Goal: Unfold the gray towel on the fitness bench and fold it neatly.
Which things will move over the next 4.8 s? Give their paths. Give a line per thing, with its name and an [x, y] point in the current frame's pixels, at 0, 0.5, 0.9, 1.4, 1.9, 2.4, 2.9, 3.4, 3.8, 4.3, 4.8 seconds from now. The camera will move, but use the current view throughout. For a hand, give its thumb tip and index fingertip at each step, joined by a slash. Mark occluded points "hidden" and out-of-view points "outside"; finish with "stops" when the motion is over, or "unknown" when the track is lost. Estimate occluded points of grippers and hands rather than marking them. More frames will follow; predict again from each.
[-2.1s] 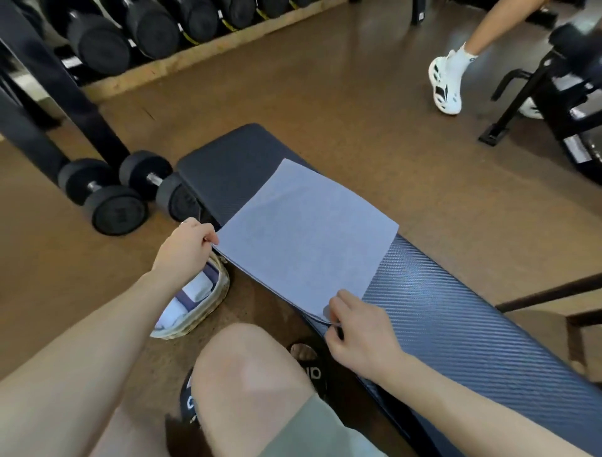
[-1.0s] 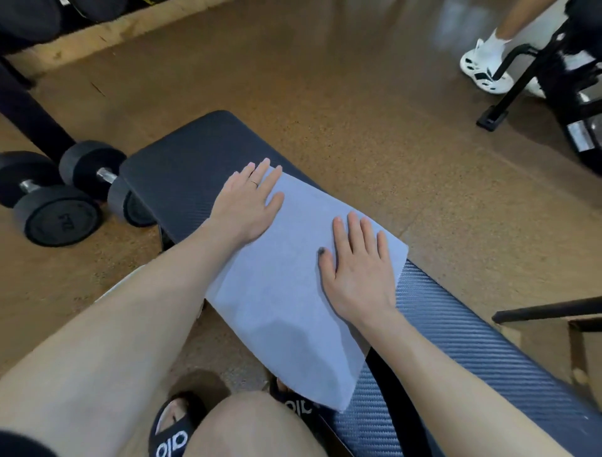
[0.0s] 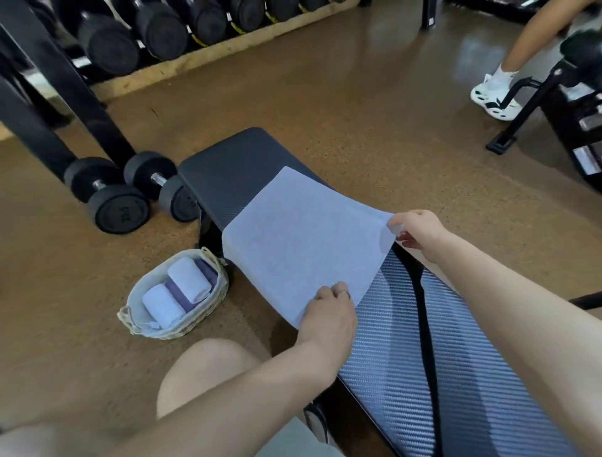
gray towel: [306, 243] [321, 242] [316, 239] [303, 229] [300, 234] [294, 233] [295, 233] [300, 232] [296, 229] [283, 222] [286, 220]
left hand: [335, 320]/[330, 298] [339, 313]/[334, 303] [310, 307]/[339, 287] [247, 240]/[241, 238] [235, 226]/[237, 235] [232, 219]/[231, 227] [241, 226]/[237, 228] [235, 236]/[232, 235] [236, 249]/[231, 250] [243, 262]/[240, 251] [242, 270]/[251, 253]
right hand: [390, 226]/[394, 225] [430, 220]/[429, 213] [413, 203]/[413, 201] [341, 166]/[343, 169] [332, 170]/[339, 178] [337, 171]/[340, 179] [335, 172]/[339, 176] [360, 204]/[367, 205] [356, 184]/[361, 181] [302, 231]/[298, 222] [288, 286]/[291, 266]

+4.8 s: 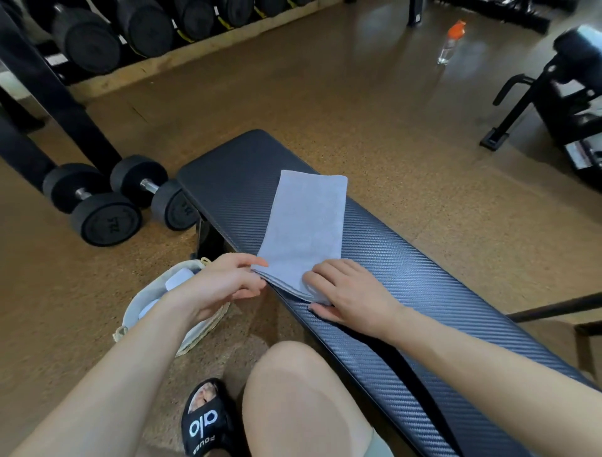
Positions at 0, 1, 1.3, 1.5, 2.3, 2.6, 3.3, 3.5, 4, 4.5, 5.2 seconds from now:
left hand: [262, 289]/[269, 268] [284, 276]/[273, 283] [294, 292]/[285, 277] [290, 278]/[277, 284] [280, 256]/[267, 271] [278, 264]/[282, 246] [291, 286]/[297, 267] [286, 280]/[295, 264] [275, 240]/[272, 233] [271, 243]/[274, 232] [280, 265]/[284, 249]
right hand: [311, 303]/[312, 280] [353, 267]/[341, 270] [356, 266]/[351, 275] [353, 261]/[358, 275] [345, 246]/[353, 252] [344, 245]/[359, 251] [337, 271]/[338, 255] [339, 259]/[342, 251] [329, 225]/[336, 232] [329, 229]/[338, 232] [334, 253]/[332, 240]

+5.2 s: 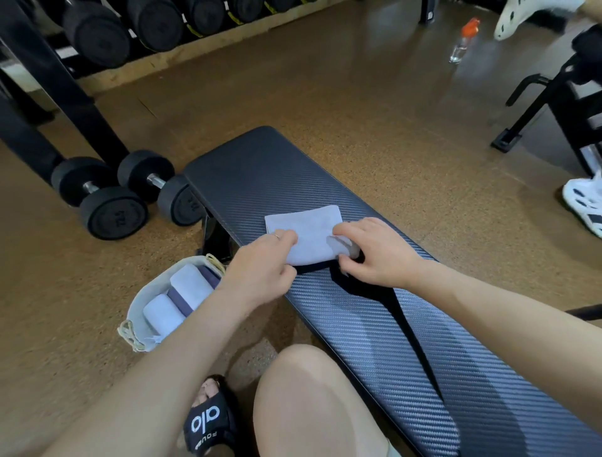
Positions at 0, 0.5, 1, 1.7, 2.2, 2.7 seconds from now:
gray towel: [307, 236] [301, 239] [297, 250] [185, 298] [138, 309] [162, 311]
left hand: [286, 264]/[291, 249] [270, 233]/[259, 240] [269, 238]/[255, 250] [169, 279]/[161, 270] [132, 288]/[126, 274] [160, 291]/[152, 283]
right hand: [342, 255]/[340, 241] [326, 212]/[342, 224] [322, 227]/[328, 232] [207, 286]/[199, 261] [144, 313]/[151, 312] [173, 303]/[181, 298]

